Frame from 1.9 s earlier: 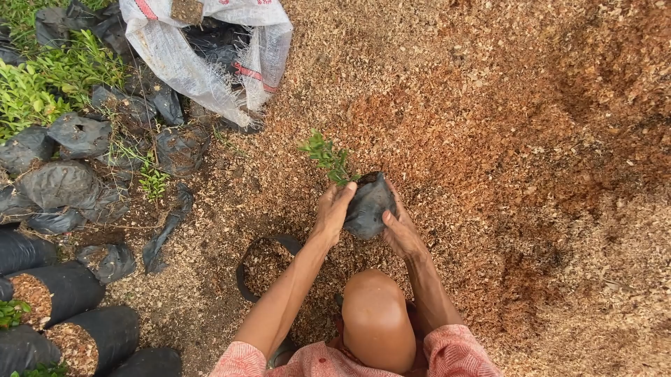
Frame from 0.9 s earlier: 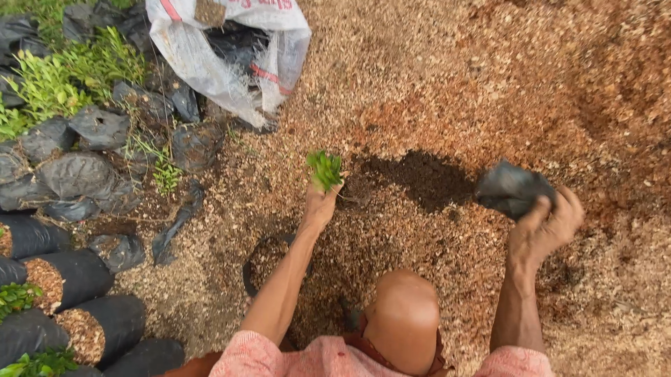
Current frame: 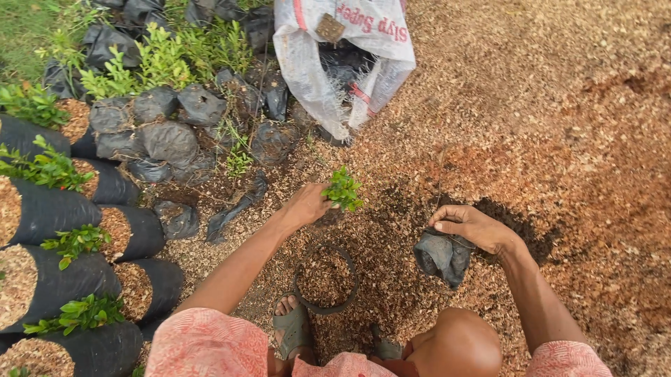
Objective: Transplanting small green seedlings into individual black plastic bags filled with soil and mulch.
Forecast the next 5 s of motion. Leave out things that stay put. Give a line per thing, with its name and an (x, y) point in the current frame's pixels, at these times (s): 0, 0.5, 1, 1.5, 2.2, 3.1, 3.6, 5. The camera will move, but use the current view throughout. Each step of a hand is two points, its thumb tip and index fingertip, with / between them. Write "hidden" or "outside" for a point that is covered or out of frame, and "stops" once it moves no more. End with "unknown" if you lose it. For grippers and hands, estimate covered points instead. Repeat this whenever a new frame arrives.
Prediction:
short dark-green seedling: (342, 191) (250, 213) (258, 149) (388, 175) (347, 170) (447, 212) (484, 215) (512, 231)
taller light-green seedling: hidden hidden hidden hidden (296, 181) (289, 158) (287, 129) (323, 151)
small black plastic seedling bag: (443, 257) (261, 6) hidden hidden hidden hidden hidden hidden
small black plastic seedling bag: (201, 105) (201, 105) (201, 105) (201, 105) (290, 221) (301, 217) (338, 203) (537, 211)
left hand: (329, 206)/(330, 190) (278, 240)/(278, 234) (297, 202)/(296, 188) (225, 115)/(193, 99) (293, 228)/(281, 213) (289, 197)/(288, 199) (316, 185)/(315, 187) (366, 184)/(361, 176)
right hand: (435, 225)/(431, 227) (348, 75)/(363, 56) (314, 201)/(311, 191) (396, 216)/(398, 212) (363, 217)/(362, 219) (427, 230)/(429, 220) (452, 236)/(489, 239) (580, 229)/(567, 229)

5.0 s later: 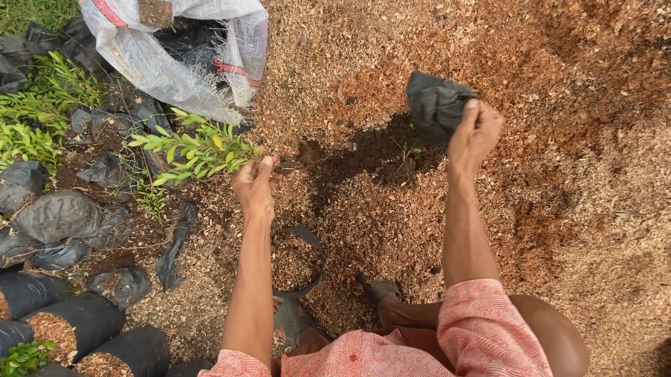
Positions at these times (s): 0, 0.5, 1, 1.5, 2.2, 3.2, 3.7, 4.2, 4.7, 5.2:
short dark-green seedling: (412, 152) (412, 152) (412, 152) (412, 152) (412, 152) (318, 157) (305, 159) (320, 164) (334, 158) (344, 155)
taller light-green seedling: (210, 150) (280, 153) (271, 155) (191, 165) (280, 157) (315, 139) (307, 135) (325, 139) (320, 132) (329, 130)
small black plastic seedling bag: (437, 106) (307, 36) (194, 55) stops
left hand: (271, 160)/(264, 155) (316, 188)/(307, 182) (310, 189)/(306, 188) (249, 176)/(242, 173) (311, 194)/(301, 188) (306, 202)/(311, 191) (316, 189)/(317, 183) (323, 197)/(323, 192) (330, 186)/(327, 172) (340, 187)/(334, 177)
right hand: (477, 104)/(468, 109) (407, 89)/(415, 64) (366, 177)/(369, 177) (369, 199)/(366, 206) (396, 157)/(405, 156) (339, 181)/(332, 178) (326, 184)/(323, 187) (333, 193)/(346, 169) (314, 199)/(319, 173) (333, 198)/(326, 179)

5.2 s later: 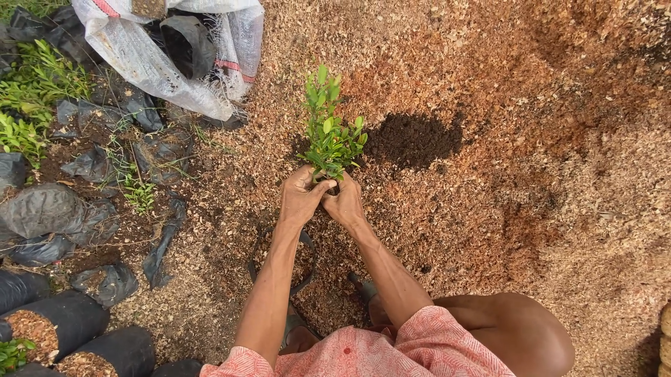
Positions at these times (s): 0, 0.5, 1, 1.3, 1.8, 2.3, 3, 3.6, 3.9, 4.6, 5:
short dark-green seedling: (341, 148) (329, 150) (326, 140) (295, 120) (216, 131) (137, 178) (134, 191) (185, 193) (179, 198) (270, 279) (261, 275)
taller light-green seedling: (324, 126) (307, 131) (300, 122) (266, 98) (193, 105) (98, 152) (97, 170) (158, 177) (147, 176) (271, 289) (256, 278)
left hand: (334, 183)/(328, 173) (324, 178)/(324, 169) (328, 176)/(324, 168) (313, 150)/(306, 146) (241, 161)/(233, 148) (197, 188)/(189, 176) (187, 207)/(186, 198) (237, 201)/(223, 194) (231, 216)/(228, 208) (277, 279)/(277, 268) (271, 271)/(271, 259)
right hand: (327, 194)/(320, 175) (314, 191)/(336, 164) (321, 174)/(320, 159) (296, 177)/(338, 136) (315, 202)/(327, 184) (264, 240)/(262, 211) (290, 236)/(287, 245) (251, 216)/(254, 221) (261, 227)/(258, 225) (272, 238)/(271, 241) (300, 260)/(297, 250)

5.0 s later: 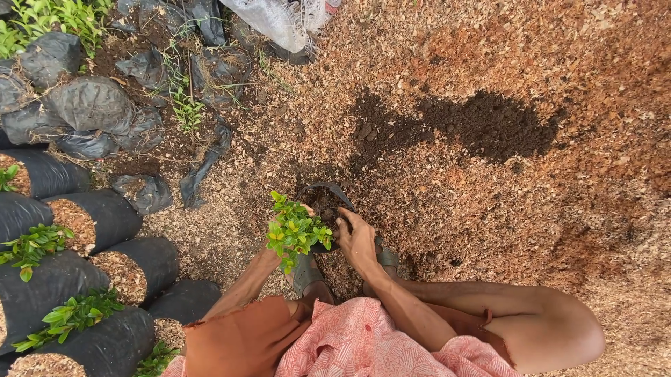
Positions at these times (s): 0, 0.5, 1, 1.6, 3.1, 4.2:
short dark-green seedling: (301, 230) (286, 209) (263, 201) (318, 231) (325, 229) (317, 227)
taller light-green seedling: (290, 229) (268, 200) (244, 182) (310, 228) (318, 232) (308, 225)
left hand: (306, 226)/(308, 214) (305, 228)/(306, 222) (286, 231)/(286, 219) (312, 241)/(306, 220) (315, 232)/(314, 216) (308, 223)/(318, 219)
right hand: (339, 224)/(337, 212) (315, 227)/(313, 227) (315, 216)/(310, 223) (321, 223)/(316, 212) (331, 228)/(327, 207) (446, 164)/(452, 152)

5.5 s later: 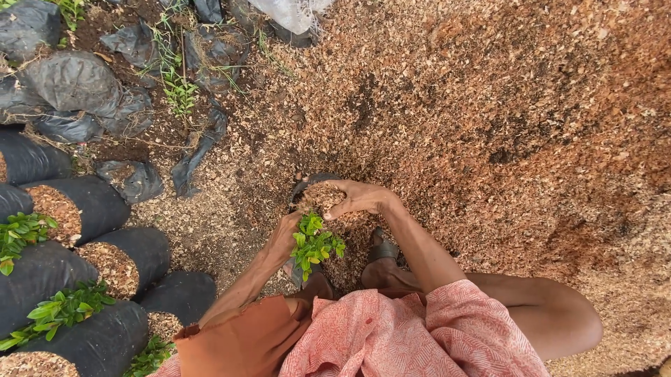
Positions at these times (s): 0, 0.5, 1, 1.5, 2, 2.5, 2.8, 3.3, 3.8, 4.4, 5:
taller light-green seedling: (310, 246) (305, 240) (316, 240) (286, 232) stops
left hand: (306, 237)/(302, 226) (312, 216)/(311, 193) (301, 224)/(315, 204) (316, 215)/(311, 181) (295, 231)/(312, 215) (313, 231)/(304, 218) (301, 222)/(306, 183) (285, 239)/(283, 250) (284, 184)/(279, 176) (297, 202)/(303, 177) (286, 211)/(271, 202)
right hand: (322, 219)/(325, 181) (326, 200)/(318, 186) (391, 206)/(395, 158) (364, 208)/(357, 172) (321, 203)/(316, 206) (335, 236)/(333, 218) (346, 227)/(353, 192) (350, 177)/(361, 138) (331, 196)/(329, 168) (335, 208)/(329, 203) (350, 202)/(358, 164)

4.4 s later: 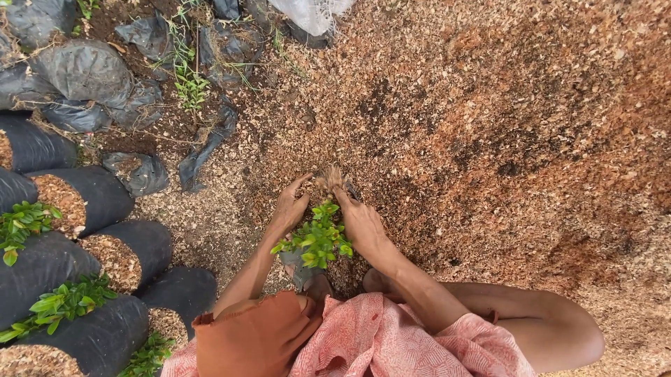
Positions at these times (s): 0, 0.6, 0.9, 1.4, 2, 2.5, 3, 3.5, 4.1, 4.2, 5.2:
left hand: (306, 200)/(313, 175) (293, 209)/(278, 198) (304, 202)/(289, 193) (297, 213)/(298, 208) (324, 193)/(336, 180) (342, 194)/(340, 173) (311, 201)/(298, 176) (318, 190)/(337, 167) (328, 180)/(325, 160) (328, 182)/(321, 166) (333, 165)/(342, 166)
right hand: (344, 210)/(337, 203) (361, 205)/(371, 166) (374, 227)/(400, 186) (332, 224)/(328, 197) (350, 222)/(341, 213) (351, 216)/(375, 203) (380, 213)/(363, 200) (349, 203)/(345, 184) (376, 194)/(378, 175) (382, 190)/(365, 201) (348, 179)/(339, 175)

